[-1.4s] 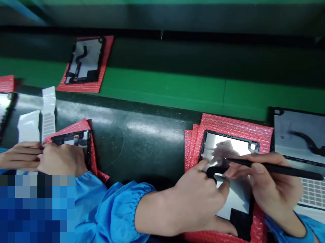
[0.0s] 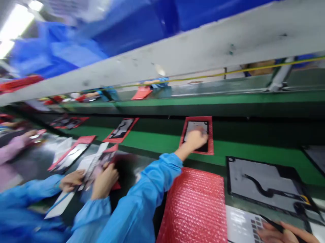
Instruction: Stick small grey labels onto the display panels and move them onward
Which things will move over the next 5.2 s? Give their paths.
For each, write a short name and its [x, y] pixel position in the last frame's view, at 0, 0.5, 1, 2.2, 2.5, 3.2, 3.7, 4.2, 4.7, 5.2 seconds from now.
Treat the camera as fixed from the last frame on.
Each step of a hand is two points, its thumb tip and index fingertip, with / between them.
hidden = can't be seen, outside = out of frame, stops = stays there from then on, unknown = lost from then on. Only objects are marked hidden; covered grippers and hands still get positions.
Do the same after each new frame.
black tweezers: hidden hidden outside [288, 217] [284, 217] [285, 217] [234, 206] [236, 207] [237, 207] [269, 238]
display panel with flex cable: [267, 188] [250, 176] [212, 180] [197, 224] [196, 222] [197, 224] [199, 229] [199, 231] [199, 231] [197, 225]

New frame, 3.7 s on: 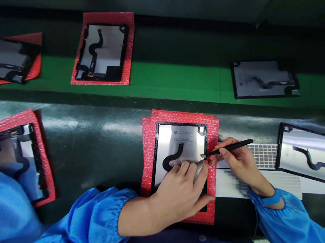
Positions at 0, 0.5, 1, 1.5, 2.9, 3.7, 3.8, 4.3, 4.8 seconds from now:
black tweezers: [230, 148] [231, 148] [232, 148] [266, 169] [255, 173] [175, 146] [175, 146] [180, 145] [261, 167]
display panel with flex cable: [180, 164] [180, 166] [180, 165] [179, 164] [186, 167] [197, 165] [197, 165] [193, 170] [180, 177]
left hand: [212, 197]/[205, 163] [210, 198]/[205, 164] [212, 197]/[205, 160] [215, 191]/[205, 154] [213, 242]/[200, 197] [190, 199]/[183, 168] [188, 202]/[179, 168] [187, 202]/[186, 172] [150, 163]/[149, 170]
right hand: [220, 149]/[217, 150] [220, 150]/[218, 151] [220, 149]/[218, 151] [253, 169]/[249, 168] [236, 168]/[233, 170] [162, 148]/[168, 148] [162, 148]/[168, 148] [170, 145]/[172, 147] [244, 162]/[242, 159]

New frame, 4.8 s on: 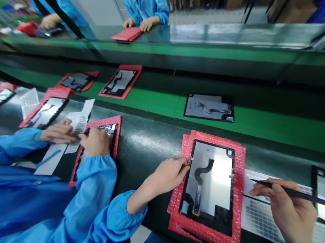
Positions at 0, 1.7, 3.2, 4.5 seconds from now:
black tweezers: [288, 192] outside [311, 182] [258, 167]
display panel with flex cable: [209, 186] [199, 108] stops
display panel with flex cable: [209, 108] hidden [205, 169] [208, 169]
red bubble wrap bag: [211, 186] [199, 108] stops
right hand: [271, 183]/[270, 183] [311, 187]/[299, 184] [295, 175]/[290, 181] [248, 165]/[245, 165]

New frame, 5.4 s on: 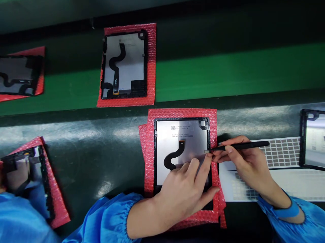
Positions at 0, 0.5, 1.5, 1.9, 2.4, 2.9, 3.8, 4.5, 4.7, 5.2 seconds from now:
black tweezers: [240, 146] [276, 155] [272, 189] [272, 187] [287, 190] [176, 146] [173, 142] [231, 159] [276, 170] [298, 150]
display panel with flex cable: [183, 162] [183, 162] [183, 159] [183, 159] [183, 159] [190, 166] [196, 163] [191, 165] [190, 163] [175, 128]
red bubble wrap bag: [184, 163] [184, 163] [184, 163] [184, 163] [184, 163] [184, 163] [184, 163] [184, 163] [186, 173] [177, 128]
left hand: [217, 186]/[208, 156] [220, 184]/[206, 151] [238, 235]/[233, 187] [238, 234]/[234, 187] outside/[233, 199] [198, 210]/[188, 166] [186, 199]/[197, 172] [165, 175]/[156, 178] [146, 163]/[144, 170] [160, 126]/[142, 109]
right hand: [225, 148]/[223, 147] [254, 155]/[249, 154] [251, 190]/[248, 184] [251, 188]/[249, 183] [266, 186]/[262, 186] [162, 149]/[167, 148] [160, 147]/[165, 146] [211, 153]/[211, 154] [252, 157]/[251, 160] [277, 147]/[269, 146]

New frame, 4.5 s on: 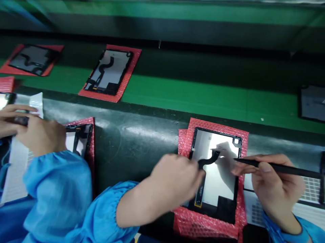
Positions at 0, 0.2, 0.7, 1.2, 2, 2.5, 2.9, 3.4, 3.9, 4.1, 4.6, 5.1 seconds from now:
black tweezers: [278, 168] [313, 187] outside [321, 179] [323, 177] [316, 177] outside [305, 185] [268, 169] [268, 170] [268, 169] [319, 203]
display panel with flex cable: [214, 174] [210, 173] [199, 138] [187, 72] stops
display panel with flex cable: [312, 103] [312, 103] [312, 103] [312, 103] [312, 103] [283, 96] [271, 119] [221, 200] [213, 180] stops
red bubble wrap bag: [216, 174] [215, 180] [207, 137] [187, 73] stops
left hand: [201, 174]/[189, 175] [185, 159]/[179, 166] [214, 130]/[200, 115] unknown
right hand: [258, 161]/[256, 162] [290, 173]/[288, 176] [308, 172]/[298, 171] [306, 175]/[297, 176] [316, 175]/[296, 175] [320, 177]/[293, 173] outside/[319, 181] [295, 184]/[280, 179] [258, 170]/[250, 169] [257, 169]/[250, 170] [255, 169]/[248, 170] [302, 199]/[294, 196]

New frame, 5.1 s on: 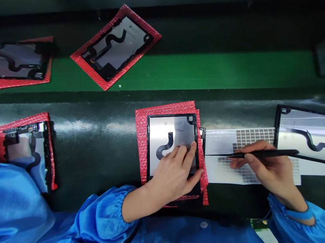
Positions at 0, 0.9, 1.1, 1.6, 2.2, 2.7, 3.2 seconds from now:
black tweezers: [256, 154] [244, 169] [244, 169] [238, 154] [163, 133] [164, 132] [232, 140]
left hand: [201, 169]/[196, 145] [219, 212]/[215, 175] [218, 212]/[215, 175] [208, 218]/[192, 179] [186, 193]/[175, 167] [181, 192]/[177, 161] [136, 150]/[137, 159]
right hand: [242, 154]/[240, 153] [229, 172]/[226, 168] [228, 172]/[225, 168] [219, 156]/[219, 157] [149, 138]/[158, 139] [150, 136]/[158, 137] [218, 136]/[219, 138]

